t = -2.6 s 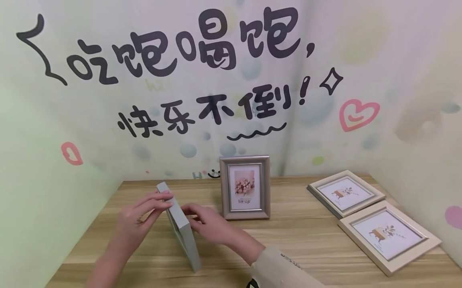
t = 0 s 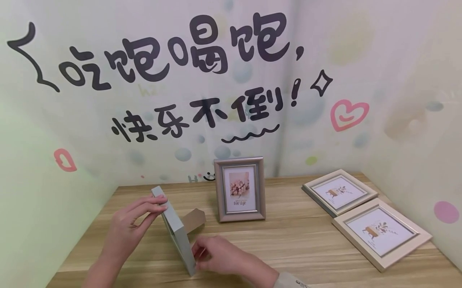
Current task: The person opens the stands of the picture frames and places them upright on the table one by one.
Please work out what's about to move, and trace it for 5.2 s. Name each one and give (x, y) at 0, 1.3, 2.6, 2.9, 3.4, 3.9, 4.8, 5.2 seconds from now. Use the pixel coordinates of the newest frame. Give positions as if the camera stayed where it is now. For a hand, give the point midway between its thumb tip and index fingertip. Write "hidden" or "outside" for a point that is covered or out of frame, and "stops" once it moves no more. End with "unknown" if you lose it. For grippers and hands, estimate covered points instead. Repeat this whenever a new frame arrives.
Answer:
grey-blue picture frame: (175, 230) (175, 230) (173, 233) (174, 233) (174, 233) (176, 231) (180, 201) (180, 201)
left hand: (164, 210) (161, 221) (160, 226) (161, 225) (161, 227) (160, 229) (160, 212) (162, 213)

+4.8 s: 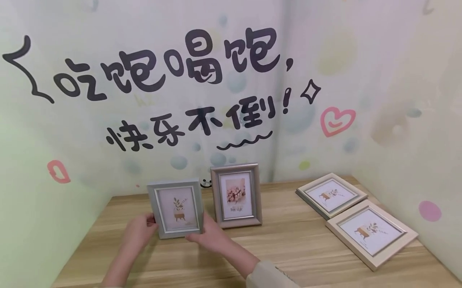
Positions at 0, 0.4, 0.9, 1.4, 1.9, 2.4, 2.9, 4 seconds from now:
left hand: (157, 221) (159, 221) (155, 215) (160, 214) (186, 214) (216, 213) (240, 215) (293, 224)
right hand: (187, 222) (195, 218) (198, 224) (207, 226) (227, 234) (262, 232) (299, 234) (353, 245)

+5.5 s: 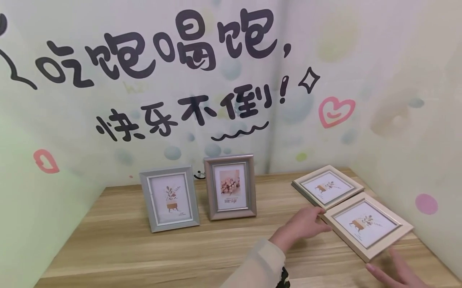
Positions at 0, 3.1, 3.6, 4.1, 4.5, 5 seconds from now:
cream picture frame: (367, 225) (370, 232) (370, 229) (361, 209) (344, 196) (321, 198)
left hand: (329, 219) (329, 222) (328, 224) (316, 215) (299, 208) (282, 207)

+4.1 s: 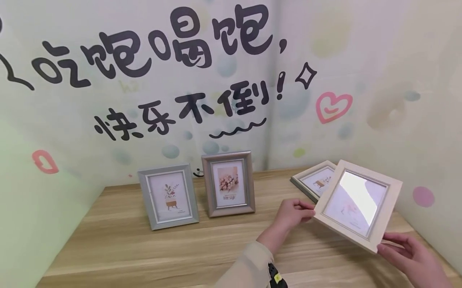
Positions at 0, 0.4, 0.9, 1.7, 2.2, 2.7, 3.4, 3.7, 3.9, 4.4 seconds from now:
cream picture frame: (357, 204) (340, 192) (318, 194) (298, 206) (298, 210) (284, 214) (270, 218) (267, 220) stops
left hand: (313, 211) (297, 204) (280, 203) (271, 210) (272, 194) (270, 194) (261, 194) stops
right hand: (378, 242) (360, 223) (332, 223) (304, 233) (295, 237) (285, 245) (275, 253) (272, 255) (273, 258) (279, 238)

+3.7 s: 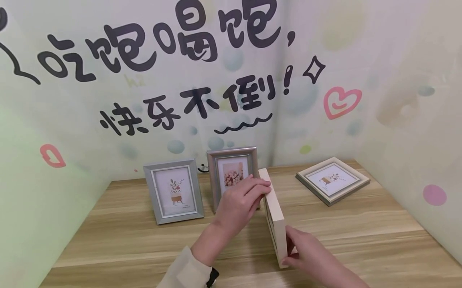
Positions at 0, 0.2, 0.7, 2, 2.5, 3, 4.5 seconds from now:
right hand: (278, 252) (278, 255) (285, 236) (277, 212) (279, 211) (282, 210) (278, 253)

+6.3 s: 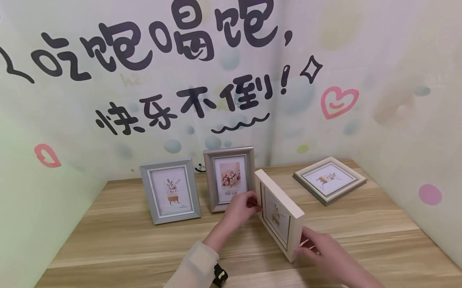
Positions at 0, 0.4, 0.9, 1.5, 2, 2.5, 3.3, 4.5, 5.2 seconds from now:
cream picture frame: (278, 214) (283, 214) (281, 213) (295, 202) (289, 177) (287, 176) (285, 177) (283, 178) (281, 176)
left hand: (261, 206) (260, 205) (259, 207) (266, 203) (269, 191) (270, 191) (270, 194) stops
right hand: (290, 241) (302, 244) (306, 252) (309, 225) (299, 187) (298, 184) (296, 188) (296, 192) (295, 187)

